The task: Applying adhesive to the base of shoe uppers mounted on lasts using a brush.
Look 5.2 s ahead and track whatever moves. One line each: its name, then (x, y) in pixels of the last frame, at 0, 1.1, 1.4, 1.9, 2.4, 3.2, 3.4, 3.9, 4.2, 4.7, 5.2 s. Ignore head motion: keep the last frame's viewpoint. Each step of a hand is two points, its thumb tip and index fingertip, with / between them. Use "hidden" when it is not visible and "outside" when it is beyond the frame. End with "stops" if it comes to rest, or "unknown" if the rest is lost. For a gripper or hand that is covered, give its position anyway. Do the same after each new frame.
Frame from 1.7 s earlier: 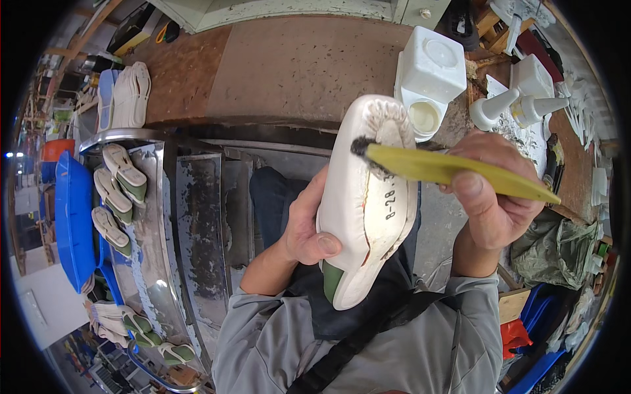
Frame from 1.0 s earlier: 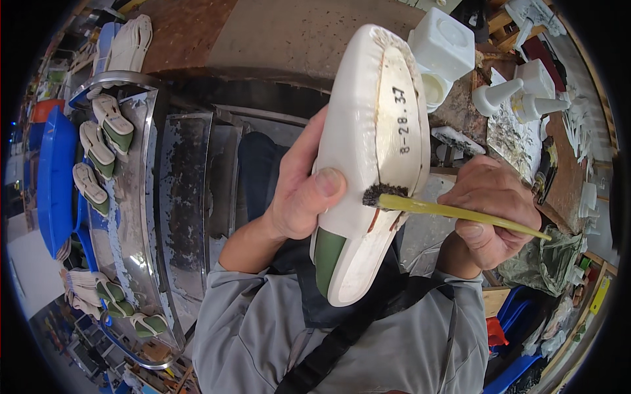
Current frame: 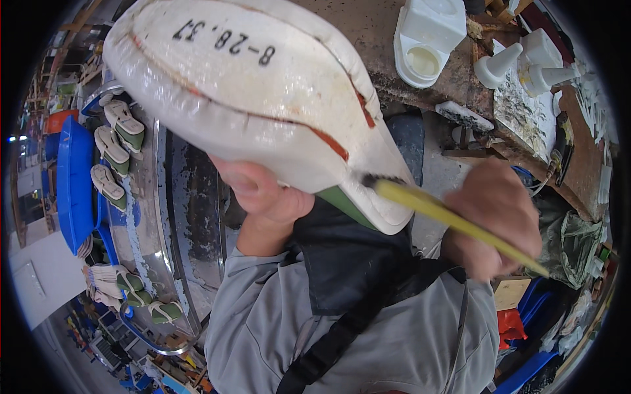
yellow-handled glue brush: (454, 221) (459, 179) (483, 109) (533, 158) (382, 102) (332, 61) (310, 62) (317, 82) (336, 87) (371, 92) (473, 56)
cream and green shoe upper on last, plain base: (266, 108) hidden hidden (93, 228) hidden (206, 139) (192, 156) stops
cream and green shoe upper on last, blue-printed base: (166, 312) (166, 312) (166, 312) (166, 312) (166, 312) (166, 312) (166, 312) (170, 307) (164, 314) (155, 257) (321, 78)
left hand: (234, 165)/(204, 105) (275, 190)/(277, 83) (295, 221)/(301, 112) (288, 204)/(282, 111) (276, 215)/(255, 107) (227, 127)/(225, 129) (221, 158)/(220, 161) (161, 309)/(166, 322) (163, 320)/(163, 314) (149, 301)/(129, 248) (355, 75)/(325, 35)
right hand: (450, 264)/(458, 234) (436, 189)/(443, 148) (498, 120)/(491, 71) (506, 271)/(539, 189) (400, 231)/(412, 113) (328, 56)/(334, 59) (306, 52)/(311, 54) (320, 74)/(319, 80) (344, 78)/(336, 86) (376, 90)/(368, 79) (476, 49)/(473, 49)

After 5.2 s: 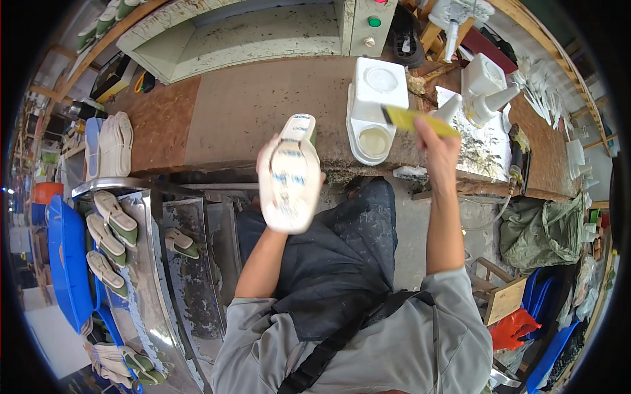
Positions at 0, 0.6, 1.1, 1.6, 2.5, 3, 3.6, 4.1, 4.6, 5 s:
yellow-handled glue brush: (419, 122) (393, 152) (405, 157) (393, 161) (366, 258) (376, 268) (381, 287) (372, 277) (370, 281) (412, 188)
cream and green shoe upper on last, blue-printed base: (291, 175) (311, 194) (324, 200) (327, 224) (323, 244) (320, 246) (317, 253) (318, 248) (314, 237) (310, 214)
left hand: (319, 169)/(289, 138) (297, 173)/(300, 157) (295, 172)/(316, 157) (288, 219)/(305, 185) (286, 243)/(301, 202) (277, 254)/(299, 206) (280, 273)/(286, 218) (289, 258)/(280, 209) (279, 239)/(274, 201) (284, 197)/(285, 168)
right hand: (421, 116)/(419, 115) (388, 152)/(389, 147) (408, 152)/(406, 151) (390, 158)/(394, 148) (364, 270)/(371, 248) (375, 278)/(381, 258) (380, 301)/(381, 275) (370, 289)/(375, 263) (373, 289)/(368, 272) (419, 187)/(412, 181)

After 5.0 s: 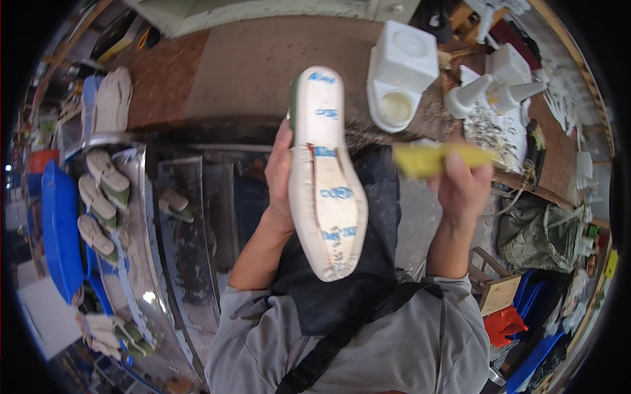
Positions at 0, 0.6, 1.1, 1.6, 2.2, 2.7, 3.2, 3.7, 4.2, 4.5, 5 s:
yellow-handled glue brush: (442, 159) (417, 120) (404, 133) (391, 220) (390, 266) (393, 287) (401, 288) (404, 289) (404, 291) (404, 293) (408, 252)
cream and green shoe upper on last, blue-printed base: (325, 175) (319, 144) (339, 151) (323, 195) (331, 212) (335, 216) (341, 216) (353, 231) (357, 240) (360, 243) (336, 223)
left hand: (298, 154)/(302, 121) (307, 132)/(302, 111) (301, 132)/(328, 100) (320, 190)/(288, 163) (328, 198)/(290, 160) (334, 205)/(303, 157) (343, 213)/(315, 155) (356, 234)/(346, 169) (362, 251)/(363, 185) (365, 244)/(378, 198) (343, 227)/(323, 159)
right hand: (451, 158)/(442, 151) (412, 116)/(411, 116) (408, 128)/(404, 122) (385, 229)/(394, 204) (387, 275)/(393, 251) (394, 299)/(398, 278) (399, 300)/(402, 279) (402, 301)/(407, 282) (410, 304)/(407, 288) (410, 308)/(404, 291) (414, 254)/(414, 232)

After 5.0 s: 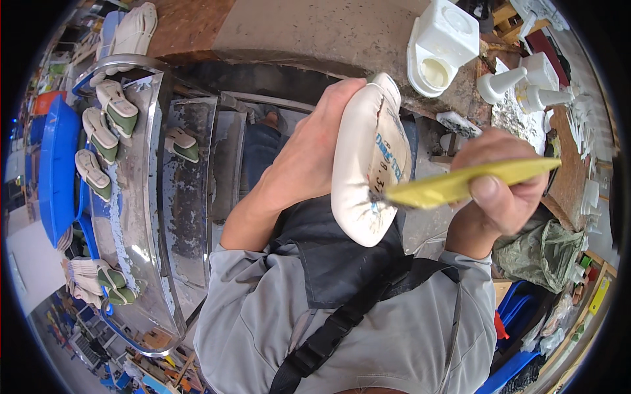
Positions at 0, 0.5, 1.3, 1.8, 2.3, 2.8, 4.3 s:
yellow-handled glue brush: (465, 183) (452, 232) (436, 191) (414, 229) (401, 285) (448, 290) (450, 87)
cream and green shoe upper on last, blue-printed base: (370, 161) (354, 155) (344, 150) (345, 165) (351, 166) (350, 165) (319, 95)
left hand: (376, 168)/(368, 92) (351, 154)/(329, 76) (346, 154)/(319, 75) (355, 170)/(340, 88) (374, 200)/(378, 111) (372, 169)/(384, 122) (282, 67)/(327, 69)
right hand: (475, 184)/(472, 165) (452, 253)/(452, 220) (432, 222)/(438, 185) (410, 267)/(415, 212) (430, 298)/(429, 259) (461, 302)/(453, 290) (446, 84)/(445, 82)

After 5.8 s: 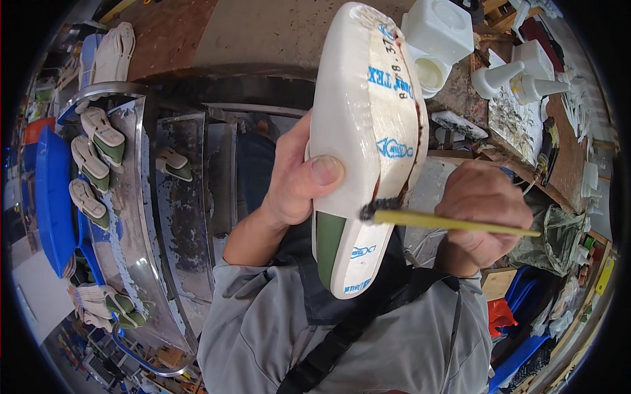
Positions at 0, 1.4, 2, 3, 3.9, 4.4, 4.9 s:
yellow-handled glue brush: (450, 223) (499, 202) (544, 178) (530, 159) (470, 257) (511, 239) (554, 172)
cream and green shoe upper on last, blue-printed base: (367, 153) (335, 145) (354, 158) (364, 185) (371, 193) (368, 155) (367, 167)
left hand: (334, 166)/(360, 110) (232, 134)/(288, 81) (336, 232)/(341, 124) (332, 270)/(346, 152) (344, 220)/(352, 126) (384, 229)/(347, 119) (349, 229)/(345, 129)
right hand: (448, 244)/(454, 213) (503, 227)/(508, 196) (527, 223)/(524, 167) (549, 160)/(538, 106) (471, 276)/(480, 247) (487, 246)/(512, 235) (593, 170)/(580, 121)

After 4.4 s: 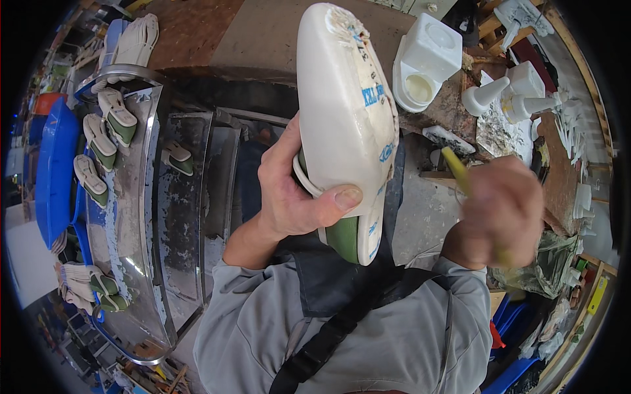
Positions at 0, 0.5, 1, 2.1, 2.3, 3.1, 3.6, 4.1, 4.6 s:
yellow-handled glue brush: (473, 197) (518, 150) (426, 197) (459, 130) (442, 136) (485, 167) (382, 86) (301, 95) (254, 94)
cream and green shoe upper on last, blue-printed base: (347, 136) (346, 146) (318, 142) (291, 145) (290, 142) (288, 158) (217, 208) (209, 192) (170, 229)
left hand: (358, 195)/(334, 110) (327, 192)/(332, 119) (281, 158)/(302, 101) (224, 150)/(285, 95) (231, 125)/(263, 109) (220, 210)/(288, 107) (208, 214)/(207, 199) (192, 198)/(187, 199) (118, 279)/(119, 283)
right hand: (453, 210)/(470, 187) (559, 142)/(539, 100) (418, 207)/(426, 179) (466, 120)/(466, 86) (443, 129)/(452, 111) (511, 164)/(500, 131) (395, 77)/(383, 64) (298, 86)/(296, 78) (251, 86)/(249, 82)

